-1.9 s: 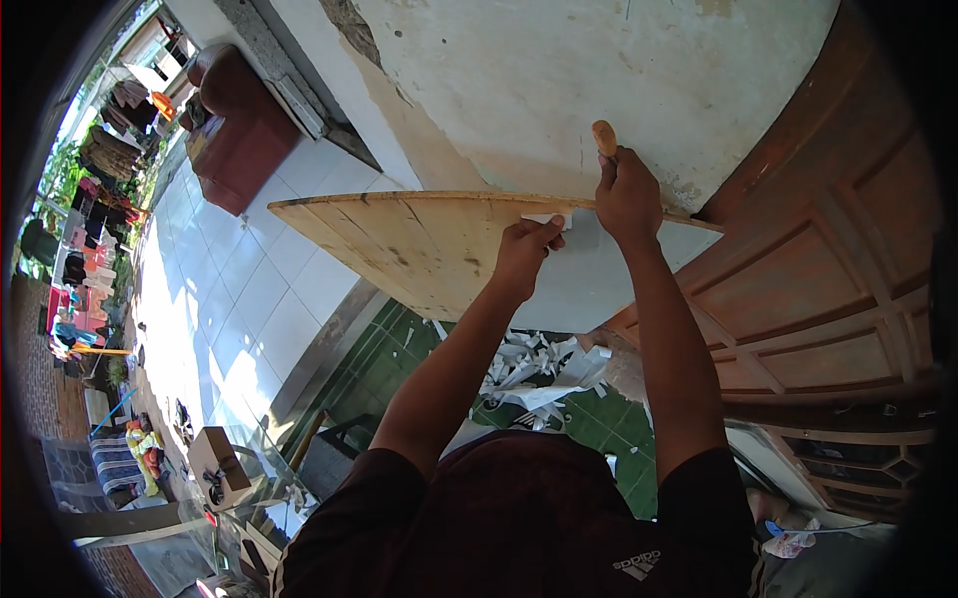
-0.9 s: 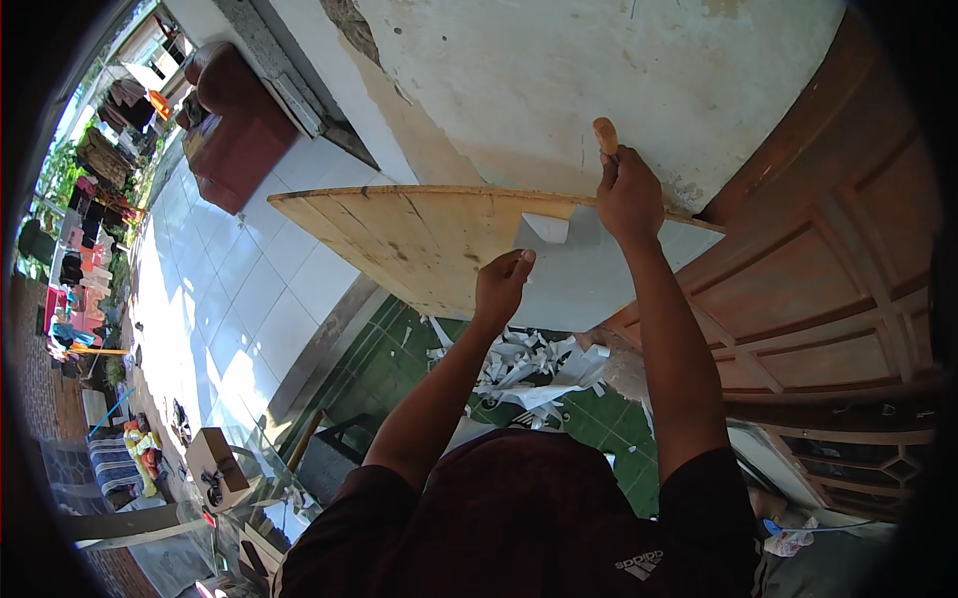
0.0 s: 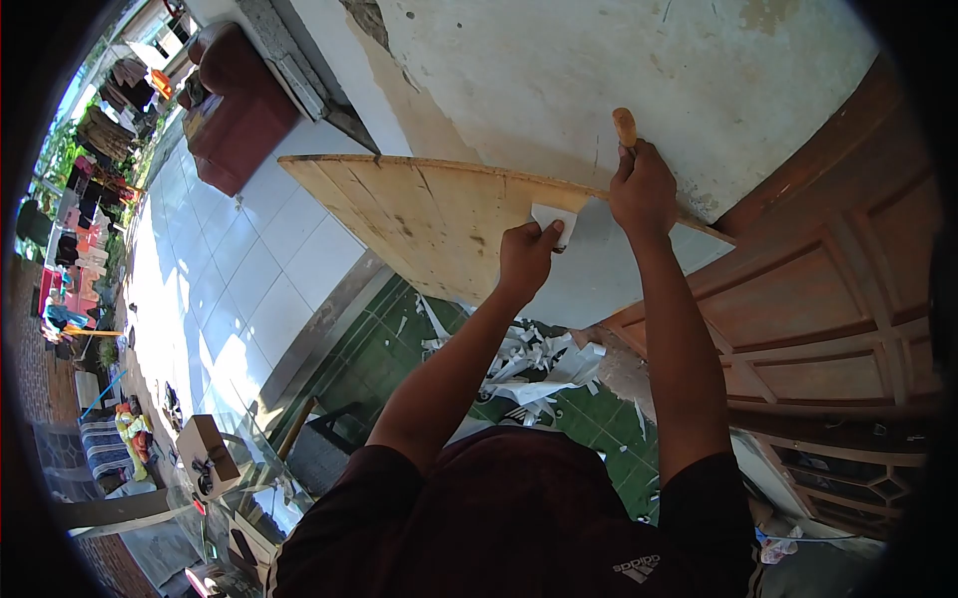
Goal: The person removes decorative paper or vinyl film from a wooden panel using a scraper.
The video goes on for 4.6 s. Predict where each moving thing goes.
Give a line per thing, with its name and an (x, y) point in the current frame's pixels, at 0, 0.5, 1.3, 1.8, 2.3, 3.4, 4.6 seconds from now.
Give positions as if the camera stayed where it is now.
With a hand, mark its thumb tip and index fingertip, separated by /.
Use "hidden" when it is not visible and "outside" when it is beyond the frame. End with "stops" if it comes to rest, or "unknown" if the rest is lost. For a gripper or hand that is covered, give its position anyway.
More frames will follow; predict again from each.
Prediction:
wooden panel with grey film: (482, 235) (484, 234) (490, 235) (512, 234) (512, 244) (445, 370) (457, 383)
scraper with wooden handle: (626, 138) (626, 135) (625, 136) (619, 139) (624, 147) (434, 352) (443, 365)
strip of vinyl film: (554, 223) (550, 236) (544, 252) (550, 253) (554, 252) (554, 252) (556, 337)
left hand: (561, 224)/(559, 244) (555, 246)/(551, 266) (549, 271)/(546, 292) (552, 281)/(540, 298) (506, 371)/(508, 347) (420, 386)/(444, 364) (437, 394)/(464, 372)
right hand: (627, 151)/(628, 147) (627, 151)/(627, 147) (627, 152)/(628, 147) (626, 153)/(626, 149) (632, 164)/(632, 165) (401, 371)/(408, 364) (550, 351)/(564, 329)

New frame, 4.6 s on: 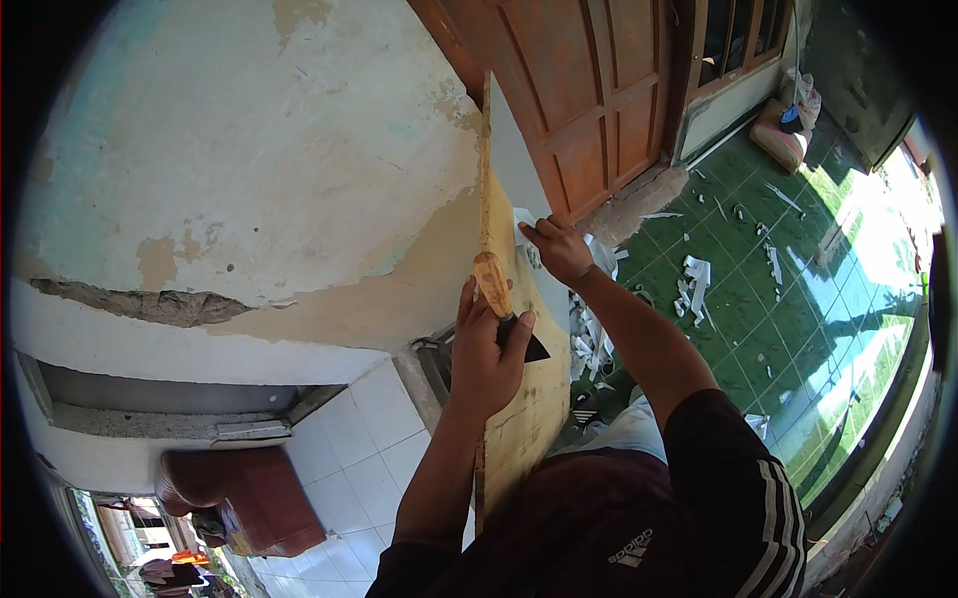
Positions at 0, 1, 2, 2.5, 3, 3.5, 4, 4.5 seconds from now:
wooden panel with grey film: (521, 296) (519, 287) (512, 285) (513, 283) (520, 280) (520, 291) (514, 285) (507, 282)
scraper with wooden handle: (501, 303) (500, 299) (485, 303) (485, 302) (491, 306) (511, 346) (536, 325) (536, 274)
strip of vinyl film: (524, 229) (540, 244) (555, 264) (563, 271) (570, 276) (676, 373) stops
left hand: (526, 317)/(514, 289) (525, 315)/(510, 290) (506, 318)/(503, 302) (504, 317)/(500, 305) (511, 320)/(505, 306) (538, 353)/(526, 332) (541, 363)/(521, 330) (512, 322)/(470, 277)
right hand: (542, 244)/(524, 226) (570, 266)/(553, 248) (600, 282)/(585, 268) (610, 285)/(597, 273) (611, 287)/(606, 262) (515, 366)/(499, 325) (530, 348)/(511, 347) (530, 269)/(534, 256)

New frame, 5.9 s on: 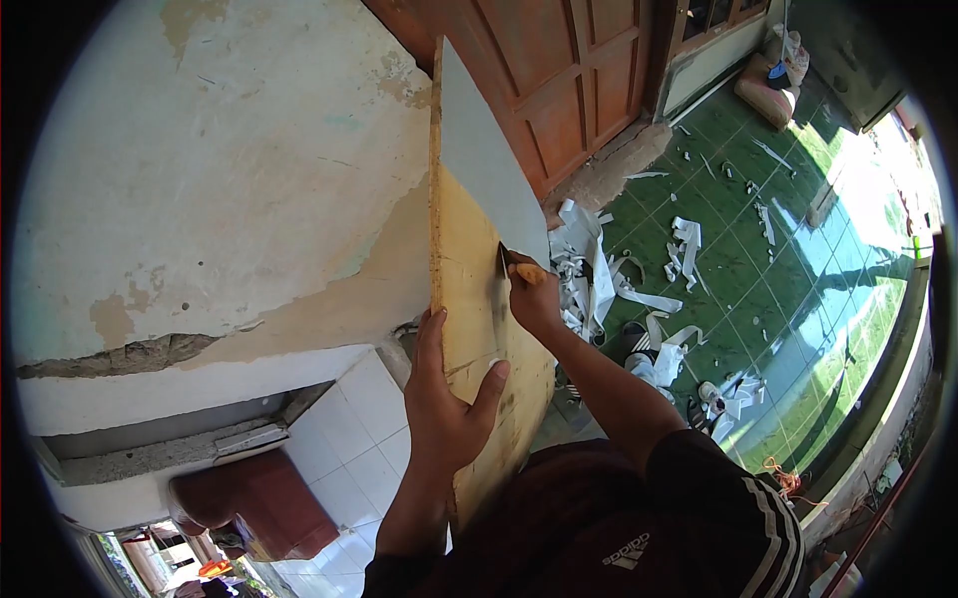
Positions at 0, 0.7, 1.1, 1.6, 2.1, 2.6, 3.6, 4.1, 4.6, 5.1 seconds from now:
wooden panel with grey film: (482, 296) (483, 295) (482, 295) (480, 296) (478, 295) (428, 298) (369, 288) (368, 288) (360, 292) (356, 292)
scraper with wooden handle: (519, 268) (522, 259) (521, 259) (520, 259) (522, 256) (538, 222) (467, 230) (475, 233) (486, 239) (466, 238)
long strip of vinyl film: (532, 296) (532, 296) (532, 296) (532, 296) (532, 296) (532, 296) (413, 275) (410, 276) (421, 279) (400, 284)
left hand: (496, 366)/(439, 312) (497, 363)/(438, 313) (490, 364)/(434, 313) (495, 367)/(437, 317) (486, 364)/(429, 314) (415, 361)/(371, 306) (355, 330)/(317, 284) (353, 331)/(316, 284) (349, 325)/(312, 281) (347, 325)/(311, 283)
right hand: (513, 268)/(511, 254) (512, 260)/(511, 252) (513, 259)/(512, 250) (512, 259)/(511, 252) (513, 256)/(515, 259) (527, 240)/(516, 233) (457, 240)/(461, 245) (455, 243)/(458, 244) (468, 253)/(471, 254) (446, 252)/(453, 251)

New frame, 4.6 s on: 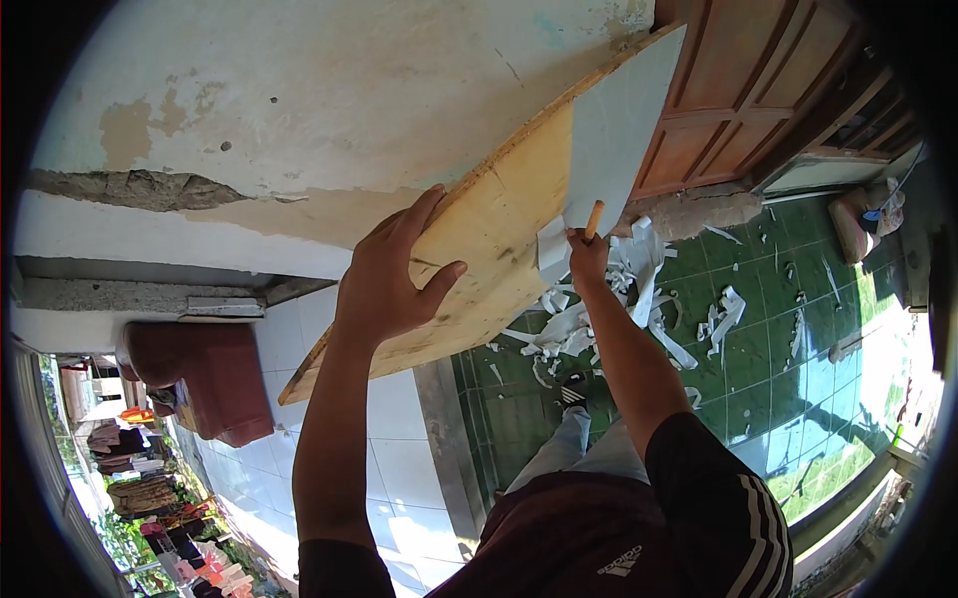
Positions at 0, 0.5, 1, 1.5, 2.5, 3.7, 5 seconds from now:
wooden panel with grey film: (497, 232) (489, 229) (482, 228) (496, 214) (496, 229) (501, 227) (517, 227)
scraper with wooden handle: (593, 226) (579, 216) (576, 212) (579, 224) (615, 272) (654, 317) (694, 371)
long strip of vinyl film: (554, 247) (547, 242) (546, 245) (547, 247) (571, 272) (592, 298) (615, 326)
left hand: (461, 265)/(438, 187) (454, 261)/(433, 188) (440, 225)/(407, 173) (431, 211)/(404, 184) (432, 209)/(399, 192) (423, 206)/(384, 187) (420, 206)/(385, 187)
right hand: (569, 230)/(569, 232) (553, 219)/(557, 221) (553, 222)/(557, 225) (558, 237)/(561, 240) (600, 286)/(604, 285) (641, 328)/(645, 328) (685, 379)/(691, 380)

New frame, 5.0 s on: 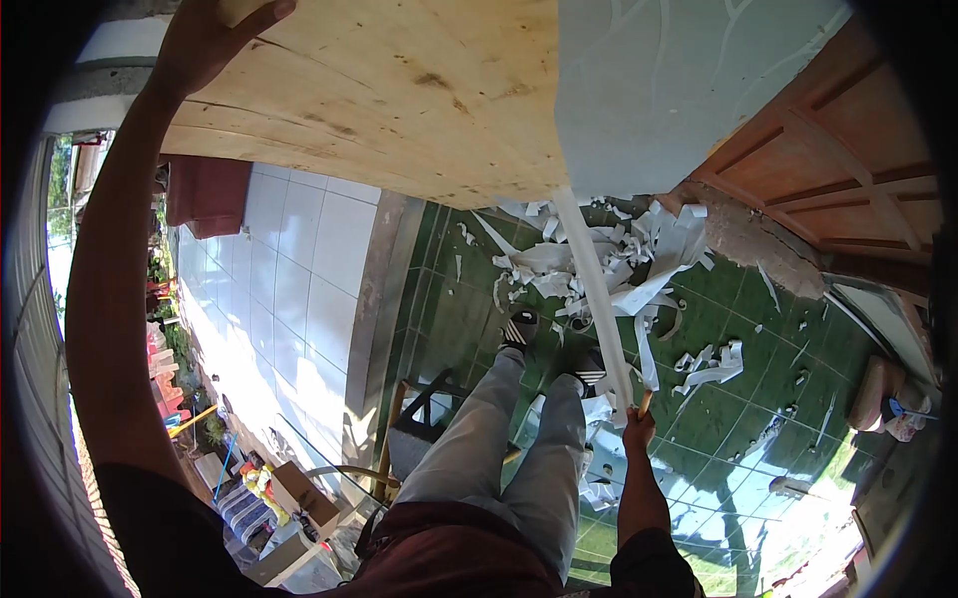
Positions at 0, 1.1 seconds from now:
wooden panel with grey film: (472, 82) (459, 46)
scraper with wooden handle: (644, 407) (693, 407)
long strip of vinyl film: (594, 296) (719, 390)
right hand: (628, 408)/(634, 412) (678, 402)/(687, 408)

